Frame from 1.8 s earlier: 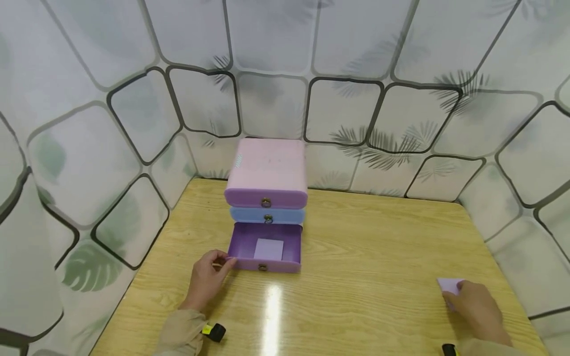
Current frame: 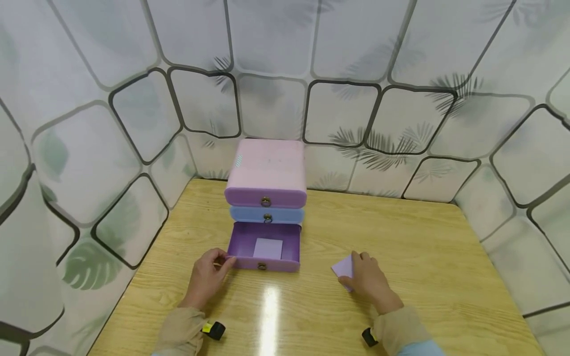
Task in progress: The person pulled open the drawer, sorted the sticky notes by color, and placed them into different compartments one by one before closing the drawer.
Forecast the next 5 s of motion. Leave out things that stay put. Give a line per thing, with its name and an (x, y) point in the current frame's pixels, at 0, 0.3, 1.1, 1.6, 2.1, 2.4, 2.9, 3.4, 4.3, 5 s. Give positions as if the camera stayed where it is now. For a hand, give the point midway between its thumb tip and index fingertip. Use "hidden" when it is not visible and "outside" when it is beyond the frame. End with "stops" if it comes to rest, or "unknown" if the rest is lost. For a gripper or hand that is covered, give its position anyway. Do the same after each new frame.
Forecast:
purple sticky note pad: (347, 271) (343, 270) (343, 271) (340, 269) (328, 248) (307, 235) (278, 232) (272, 236) (273, 242) (275, 242)
right hand: (348, 265) (341, 268) (343, 271) (343, 256) (330, 237) (310, 226) (281, 224) (273, 226) (270, 238) (269, 239)

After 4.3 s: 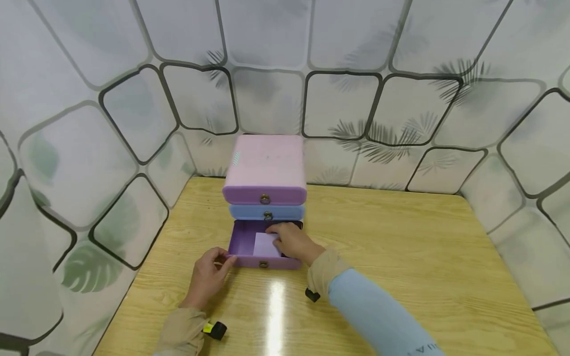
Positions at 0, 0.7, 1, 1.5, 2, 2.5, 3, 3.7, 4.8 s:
purple plastic drawer: (265, 250) (265, 250) (265, 250) (265, 250) (265, 250) (266, 250) (269, 245) (268, 238) (268, 229)
left hand: (234, 257) (234, 258) (234, 257) (230, 261) (232, 264) (231, 264) (234, 259) (236, 245) (238, 231)
right hand: (270, 236) (270, 237) (272, 235) (306, 254) (307, 266) (302, 266) (304, 259) (303, 245) (303, 231)

